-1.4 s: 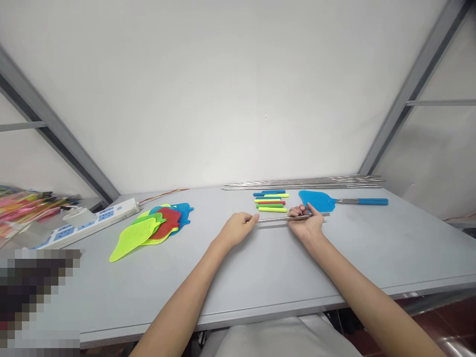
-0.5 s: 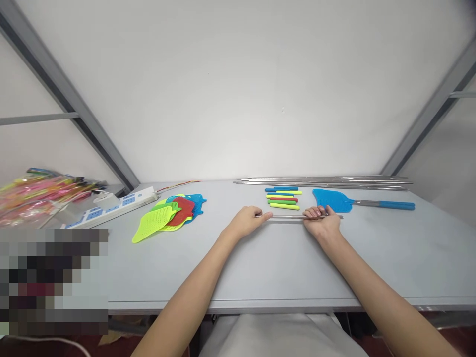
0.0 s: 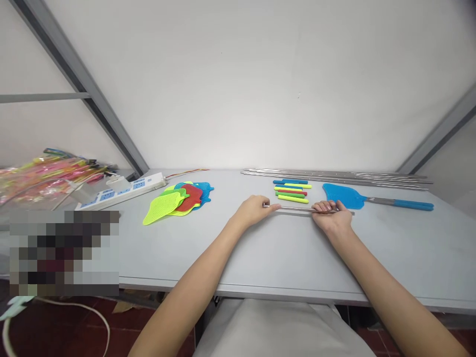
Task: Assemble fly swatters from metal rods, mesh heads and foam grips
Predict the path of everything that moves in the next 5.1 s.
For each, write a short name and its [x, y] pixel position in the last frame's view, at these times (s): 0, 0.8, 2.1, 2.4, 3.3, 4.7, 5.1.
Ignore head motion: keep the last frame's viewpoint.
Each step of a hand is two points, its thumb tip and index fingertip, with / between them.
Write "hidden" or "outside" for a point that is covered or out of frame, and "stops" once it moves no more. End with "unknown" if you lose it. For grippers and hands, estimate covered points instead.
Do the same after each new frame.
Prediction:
silver telescopic metal rod: [308, 210] [305, 206] [323, 210] [323, 209] [322, 211] [330, 211] [326, 217]
left hand: [281, 206]/[267, 213] [275, 203]/[270, 210] [292, 217]/[283, 223] [291, 218]/[284, 224] [293, 218]/[283, 226] [300, 219]/[290, 229] [310, 235]/[294, 245]
right hand: [334, 202]/[336, 207] [333, 198]/[337, 202] [373, 196]/[367, 203] [377, 194]/[366, 202] [375, 195]/[365, 203] [385, 198]/[371, 202] [367, 182]/[360, 193]

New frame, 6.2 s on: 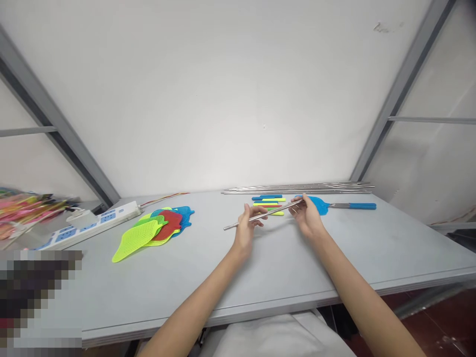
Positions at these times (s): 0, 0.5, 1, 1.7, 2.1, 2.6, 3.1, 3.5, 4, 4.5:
silver telescopic metal rod: [265, 213] [238, 220] [243, 222] [245, 227] [251, 232] [252, 239] [254, 237] [256, 237] stops
left hand: [248, 206]/[267, 212] [221, 205]/[223, 207] [209, 206]/[209, 210] [217, 209]/[215, 217] [224, 213]/[223, 220] [225, 212]/[223, 220] unknown
right hand: [303, 195]/[300, 199] [272, 221]/[271, 230] [272, 223]/[269, 236] [268, 230]/[272, 242] [270, 234]/[272, 246] [260, 245]/[264, 252] [260, 238]/[264, 246] [260, 238]/[265, 245] [261, 239]/[266, 246] [262, 237]/[260, 247]

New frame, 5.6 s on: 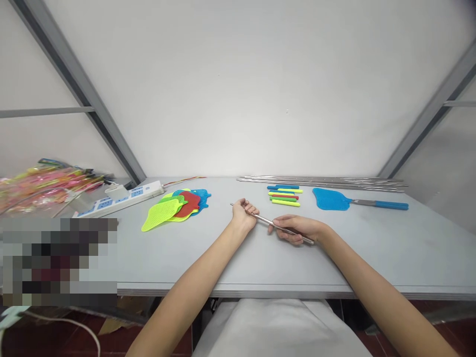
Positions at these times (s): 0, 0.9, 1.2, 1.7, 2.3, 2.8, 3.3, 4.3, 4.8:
left hand: [247, 199]/[244, 204] [247, 199]/[244, 203] [242, 197]/[244, 200] [241, 192]/[238, 198] [244, 191]/[237, 203] [244, 192]/[237, 203] [242, 192]/[237, 203] [247, 192]/[243, 206] [250, 195]/[246, 210]
right hand: [276, 223]/[271, 233] [275, 223]/[272, 233] [274, 220]/[271, 230] [274, 221]/[272, 229] [275, 222]/[280, 229] stops

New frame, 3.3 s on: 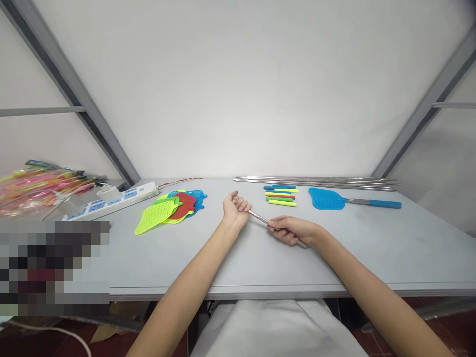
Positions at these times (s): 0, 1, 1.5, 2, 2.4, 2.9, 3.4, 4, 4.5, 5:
silver telescopic metal rod: [269, 224] [267, 226] [270, 228] [269, 226] [271, 228] [273, 229] [274, 230] [274, 232] [275, 232] [273, 227]
left hand: [239, 193]/[233, 204] [243, 193]/[239, 208] [246, 196]/[242, 211] [247, 196]/[243, 210] [247, 195]/[243, 207] [247, 197]/[243, 208] [247, 199]/[243, 209] [248, 199]/[244, 209] [249, 200]/[245, 208] [243, 195]/[244, 200]
right hand: [270, 223]/[275, 230] [268, 225]/[273, 231] [269, 226]/[274, 232] [269, 225]/[271, 232] [268, 222]/[265, 230] [268, 221]/[265, 232] [266, 221]/[265, 234] [267, 222]/[264, 235] [267, 222]/[264, 231] [266, 221]/[268, 227]

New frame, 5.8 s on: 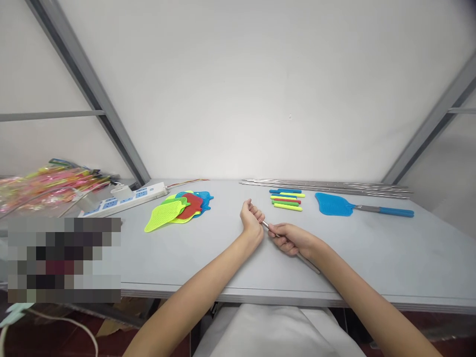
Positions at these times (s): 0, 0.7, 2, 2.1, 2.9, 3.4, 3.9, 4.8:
silver telescopic metal rod: [280, 237] [282, 237] [265, 224] [266, 226] [268, 227] [270, 229] stops
left hand: [252, 200]/[249, 211] [256, 207]/[255, 220] [232, 195]/[231, 203] [233, 196]/[232, 204] [235, 198]/[233, 205] [236, 199]/[235, 208] [236, 202]/[236, 211] [239, 206]/[240, 216]

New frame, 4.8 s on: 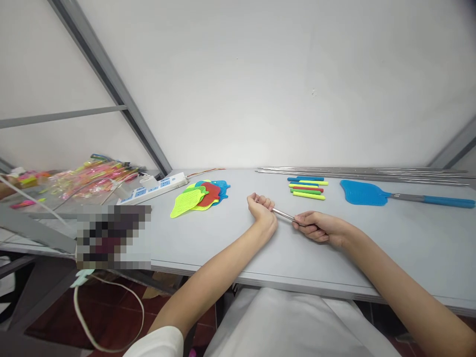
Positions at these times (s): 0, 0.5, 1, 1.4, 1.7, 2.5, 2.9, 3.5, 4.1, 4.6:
silver telescopic metal rod: [292, 219] [289, 213] [280, 211] [282, 211] [282, 212] [284, 214] [287, 214] stops
left hand: [256, 193]/[257, 204] [254, 185]/[254, 193] [240, 182]/[241, 186] [243, 180]/[244, 184] [245, 182]/[245, 187] [244, 183]/[246, 191] [247, 184]/[249, 194] [253, 188]/[253, 198] [253, 185]/[254, 193] [254, 185]/[253, 192]

